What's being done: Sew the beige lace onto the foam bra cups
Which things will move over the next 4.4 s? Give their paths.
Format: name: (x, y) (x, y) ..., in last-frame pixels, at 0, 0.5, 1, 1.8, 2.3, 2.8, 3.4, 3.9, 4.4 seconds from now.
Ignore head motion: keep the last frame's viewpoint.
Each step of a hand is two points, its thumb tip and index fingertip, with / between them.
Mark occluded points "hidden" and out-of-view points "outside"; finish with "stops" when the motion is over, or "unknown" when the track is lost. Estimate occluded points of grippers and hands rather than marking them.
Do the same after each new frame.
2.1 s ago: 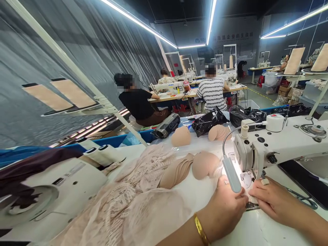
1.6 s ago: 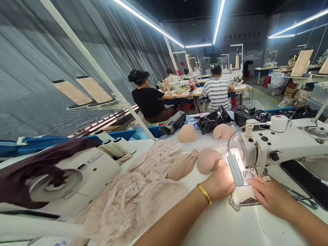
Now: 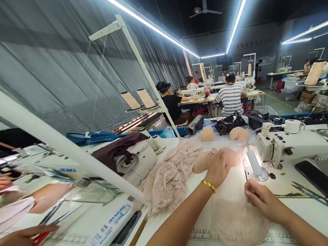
beige lace piece: (238, 217) (238, 217) (257, 228) (250, 190) (231, 186) (229, 186) (229, 171) (233, 168) (231, 165)
beige foam bra cup: (228, 158) (228, 179) (243, 229) (253, 190) (258, 186) (258, 187) (258, 185) (256, 185) (245, 168)
left hand: (228, 166)/(228, 155) (215, 170)/(213, 173) (239, 211)/(239, 189) (245, 190)/(251, 196) (253, 186)/(251, 192) (256, 186)/(254, 191) (256, 180)/(256, 180) (255, 177)/(254, 178) (250, 172)/(251, 173)
right hand: (246, 190)/(250, 198) (246, 187)/(248, 192) (245, 203)/(247, 206) (260, 192)/(255, 196) (270, 188)/(263, 192) (272, 188)/(259, 187) (271, 183)/(259, 179) (272, 185)/(260, 183) (269, 181)/(263, 184)

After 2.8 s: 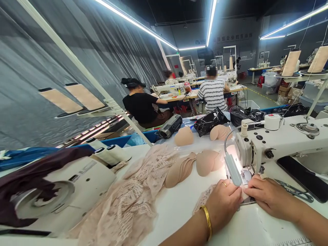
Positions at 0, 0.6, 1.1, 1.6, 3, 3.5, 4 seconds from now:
beige lace piece: (211, 197) (212, 179) (216, 174) (214, 170) (237, 217) (241, 216) (236, 216)
beige foam bra cup: (243, 194) (243, 192) (241, 192) (228, 173) (243, 222) (247, 221) (240, 227)
left hand: (240, 195)/(238, 201) (240, 186)/(240, 185) (239, 182)/(239, 183) (233, 177)/(235, 178) (228, 211)/(233, 200) (236, 208)/(241, 198) outside/(252, 238)
right hand: (257, 193)/(244, 194) (256, 186)/(243, 183) (257, 188)/(245, 188) (254, 186)/(248, 189) (258, 226)/(253, 195) (257, 231)/(254, 197) (257, 237)/(249, 203)

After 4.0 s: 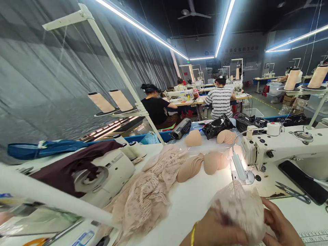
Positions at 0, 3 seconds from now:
beige lace piece: (240, 208) (251, 192)
beige foam bra cup: (243, 213) (249, 190)
left hand: (249, 229)/(253, 219) (239, 191)/(240, 189)
right hand: (257, 226)/(251, 198) (263, 179)/(256, 179)

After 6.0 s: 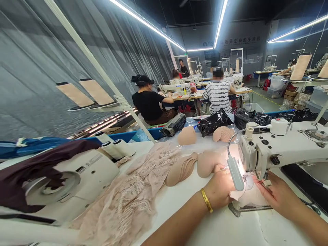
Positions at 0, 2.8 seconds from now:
beige lace piece: (249, 191) (220, 190)
beige foam bra cup: (247, 191) (221, 191)
right hand: (259, 184)/(255, 186) (252, 184)/(251, 188)

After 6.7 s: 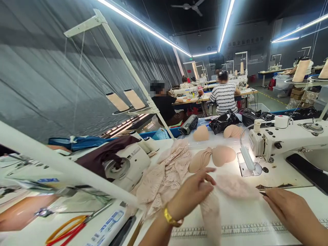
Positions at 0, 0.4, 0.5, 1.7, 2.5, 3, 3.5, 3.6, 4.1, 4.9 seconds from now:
beige lace piece: (237, 187) (237, 187) (255, 192) (249, 218) (243, 217) (243, 217) (243, 217) (239, 172) (234, 173) (233, 171)
beige lace piece: (211, 213) (192, 185) stops
beige foam bra cup: hidden hidden hidden hidden hidden (237, 197) (242, 175) (237, 171) (246, 180) (249, 181)
dark metal thread snips: (265, 194) hidden hidden (301, 184) stops
left hand: (213, 190)/(216, 176) (241, 187)/(242, 176) (248, 189)/(247, 178) (248, 196)/(242, 188) unknown

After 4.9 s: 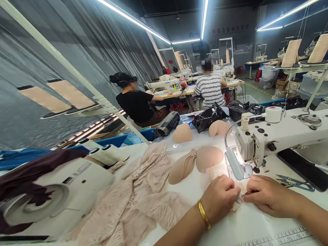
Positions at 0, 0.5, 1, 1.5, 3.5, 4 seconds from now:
beige lace piece: (220, 180) (219, 181) (227, 177) (229, 176) (231, 234) (235, 236)
beige foam bra cup: (240, 188) (241, 187) (242, 185) (242, 184) (241, 228) (243, 231)
left hand: (235, 191)/(238, 197) (236, 191)/(238, 196) (240, 179)/(240, 182) (240, 175)/(240, 176) (221, 206)/(232, 206) (225, 204)/(231, 203)
right hand: (254, 197)/(244, 204) (253, 194)/(243, 195) (254, 180)/(245, 181) (254, 179)/(245, 178) (253, 232)/(249, 196) unknown

